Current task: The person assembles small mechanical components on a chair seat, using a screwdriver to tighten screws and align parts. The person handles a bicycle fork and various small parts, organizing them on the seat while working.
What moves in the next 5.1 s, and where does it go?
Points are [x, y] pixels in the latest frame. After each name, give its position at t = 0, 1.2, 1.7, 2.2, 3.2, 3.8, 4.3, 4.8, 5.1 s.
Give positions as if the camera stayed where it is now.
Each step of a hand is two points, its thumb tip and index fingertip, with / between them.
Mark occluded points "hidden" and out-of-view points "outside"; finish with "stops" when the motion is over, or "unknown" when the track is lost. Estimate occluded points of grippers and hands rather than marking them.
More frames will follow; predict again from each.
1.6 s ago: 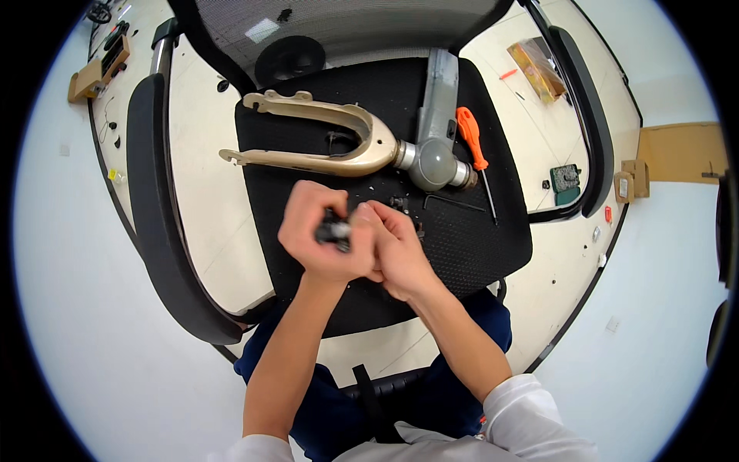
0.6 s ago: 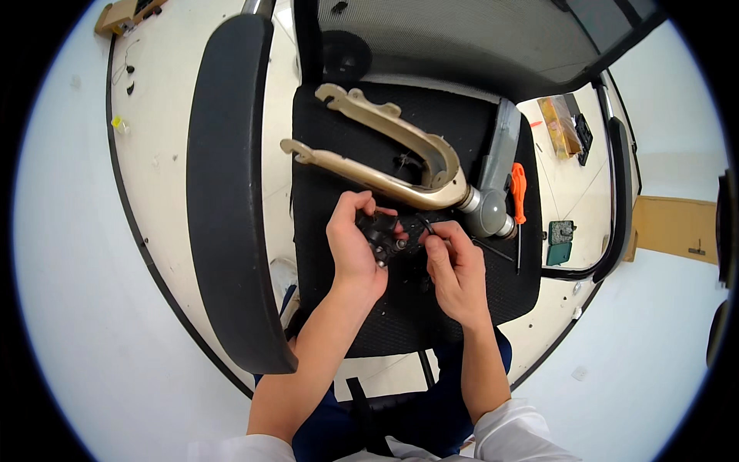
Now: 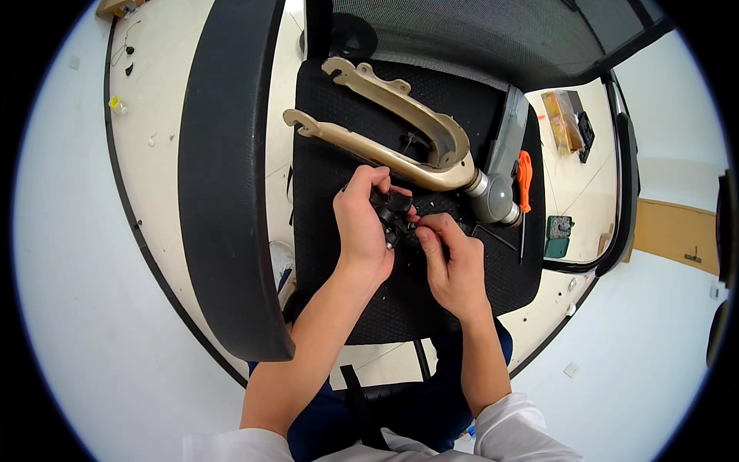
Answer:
black brake caliper: [393, 216] [448, 256] [440, 233] [446, 234] [427, 233] [427, 231] [431, 238] stops
large black hex key: [416, 228] [432, 327] [435, 291] [441, 281] [459, 252] [454, 256] [456, 247] [472, 245] [470, 249]
left hand: [376, 167]/[381, 190] [464, 250]/[449, 246] [436, 194]/[438, 212] [447, 199]/[440, 213] [416, 183]/[425, 196] [422, 184]/[436, 203] [418, 183]/[424, 215] [420, 179]/[431, 207] [420, 181]/[430, 206]
right hand: [420, 230]/[418, 227] [451, 249]/[443, 258] [463, 250]/[441, 272] [398, 320]/[408, 309] [469, 139]/[465, 180] [450, 147]/[449, 185] [466, 136]/[469, 173] [489, 139]/[495, 175] [488, 136]/[490, 176]

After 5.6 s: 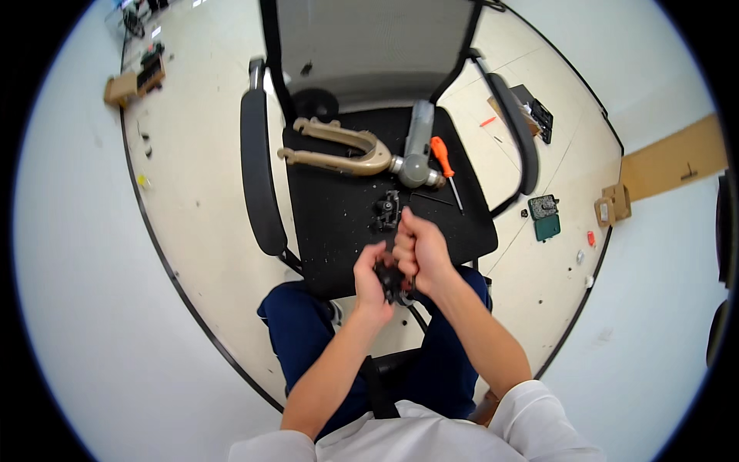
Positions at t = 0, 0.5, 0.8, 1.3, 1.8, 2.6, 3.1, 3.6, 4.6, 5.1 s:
black brake caliper: [393, 281] [380, 385] [383, 433] [378, 433] [402, 423] [381, 427] [372, 386] [366, 385] [356, 384] [265, 397]
large black hex key: [411, 284] [412, 386] [414, 444] [443, 439] [438, 414] [402, 418] [428, 368] [421, 369] [411, 370] hidden
left hand: [382, 241]/[383, 261] [364, 358]/[372, 376] [368, 419]/[375, 428] [359, 421]/[373, 431] [415, 414]/[421, 400] [394, 417]/[394, 417] [388, 361]/[388, 368] [335, 303]/[328, 314] [361, 363]/[362, 365] [260, 379]/[267, 383]
right hand: [407, 208]/[414, 234] [453, 313]/[447, 345] [450, 406]/[445, 418] [462, 423]/[441, 429] [471, 402]/[446, 402] [408, 431]/[402, 411] [420, 390]/[411, 372] [295, 382]/[302, 354] [412, 381]/[405, 376] [459, 357]/[454, 360]

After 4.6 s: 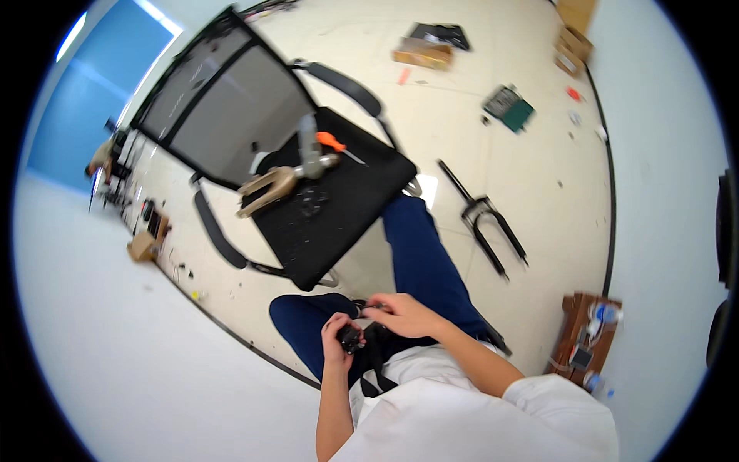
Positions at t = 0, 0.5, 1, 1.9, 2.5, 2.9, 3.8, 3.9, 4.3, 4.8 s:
black brake caliper: [349, 338] [329, 394] [319, 385] [300, 365] [343, 315] [350, 355] [358, 329] [353, 329] [321, 339] [358, 326]
large black hex key: [367, 305] hidden hidden [479, 196] [390, 296] [376, 349] [374, 333] [370, 331] [353, 326] [401, 344]
left hand: [342, 319]/[348, 321] [320, 380]/[328, 382] [355, 392]/[366, 395] [289, 348]/[295, 351] [334, 295]/[331, 297] [337, 335]/[333, 341] [345, 319]/[346, 319] [339, 321]/[340, 322] [319, 324]/[320, 331] [342, 310]/[344, 312]
right hand: [368, 313]/[372, 313] [480, 284]/[480, 290] [495, 301]/[491, 306] [474, 196]/[475, 205] [389, 296]/[387, 299] [382, 354]/[379, 349] [379, 338]/[378, 329] [375, 336]/[375, 327] [353, 328]/[362, 325] [374, 337]/[383, 325]

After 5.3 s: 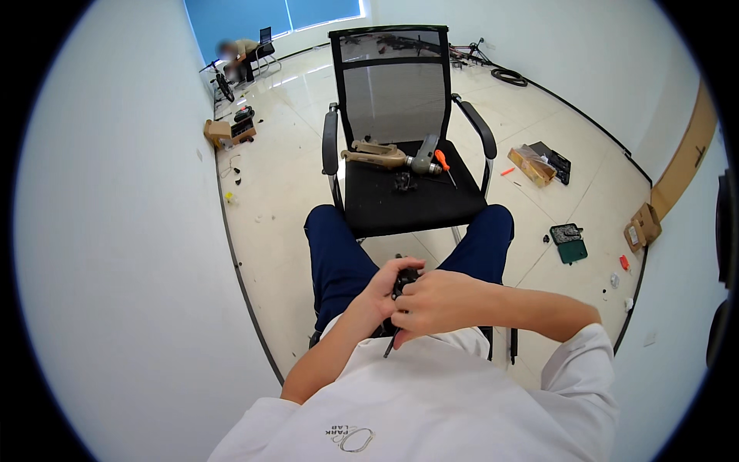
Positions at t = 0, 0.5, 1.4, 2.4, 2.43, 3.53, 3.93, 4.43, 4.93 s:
black brake caliper: [405, 278] [384, 246] [369, 238] [347, 243] [348, 242] [345, 269] [345, 261] [341, 265] [359, 251]
large black hex key: [390, 344] [344, 305] [384, 231] [377, 238] [378, 237] [375, 263] [374, 255] [367, 257] [383, 246]
left hand: [419, 256]/[419, 268] [395, 257]/[399, 254] [356, 207]/[363, 223] [337, 212]/[342, 230] [337, 213]/[342, 231] [336, 240]/[342, 257] [335, 234]/[341, 251] [331, 238]/[338, 254] [347, 220]/[352, 233]
right hand: [407, 341]/[414, 314] [361, 300]/[373, 280] [383, 206]/[376, 201] [384, 243]/[401, 249] [384, 244]/[402, 249] [379, 266]/[397, 270] [378, 260]/[396, 264] [375, 260]/[392, 262] [393, 251]/[404, 254]

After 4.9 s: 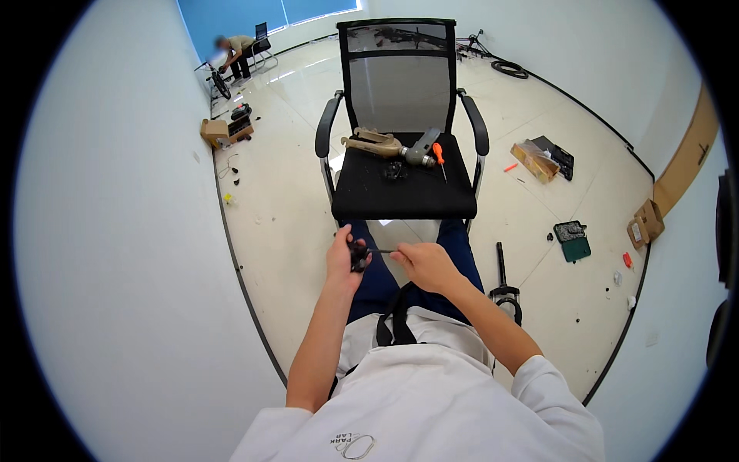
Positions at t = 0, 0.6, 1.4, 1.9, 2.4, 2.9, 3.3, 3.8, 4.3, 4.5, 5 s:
black brake caliper: [358, 255] [399, 258] [412, 279] [399, 254] [384, 249] [364, 232] [367, 238] [392, 191] [380, 166] [380, 165] [367, 160]
large black hex key: [383, 251] [420, 286] [414, 251] [410, 233] [404, 234] [394, 224] [388, 231] [413, 191] [397, 172] [401, 168] [391, 181]
left hand: [345, 223]/[351, 237] [397, 231]/[400, 244] [417, 241]/[429, 254] [386, 219]/[398, 236] [378, 221]/[386, 236] [349, 206]/[360, 219] [358, 213]/[370, 226] [387, 174]/[390, 181] [381, 153]/[373, 160] [375, 152]/[370, 158] [361, 148]/[359, 156]
right hand: [394, 256]/[406, 258] [413, 297]/[416, 285] [356, 267]/[375, 263] [399, 209]/[405, 206] [413, 223]/[425, 228] [405, 225]/[421, 233] [394, 231]/[408, 232] [411, 190]/[425, 193] [395, 176]/[410, 168] [395, 171]/[413, 169] [387, 179]/[396, 190]

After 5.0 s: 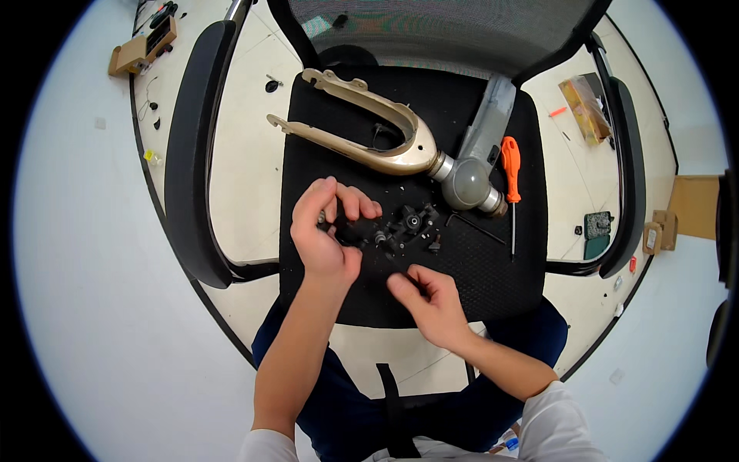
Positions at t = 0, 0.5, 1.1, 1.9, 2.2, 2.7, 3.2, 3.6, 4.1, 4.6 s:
black brake caliper: [345, 231] [362, 228] [362, 246] [383, 260] [385, 271] [391, 277] [400, 289] [343, 227] [334, 207] [354, 239]
large black hex key: [403, 273] [473, 293] [415, 221] [397, 230] [403, 239] [402, 243] [430, 267] [397, 307] [388, 314] [377, 253]
left hand: [325, 182]/[323, 214] [350, 190]/[349, 196] [346, 199]/[370, 204] [379, 206]/[402, 237] [393, 224]/[402, 255] [390, 228]/[405, 256] [409, 244]/[428, 263] [361, 239]/[370, 204] [349, 179]/[346, 199] [338, 183]/[336, 202]
right hand: [394, 278]/[412, 296] [474, 288]/[461, 286] [422, 226]/[443, 258] [395, 227]/[418, 239] [403, 246]/[426, 248] [399, 244]/[422, 253] [425, 256]/[435, 280] [386, 224]/[402, 255] [371, 229]/[383, 256] [370, 240]/[392, 262]

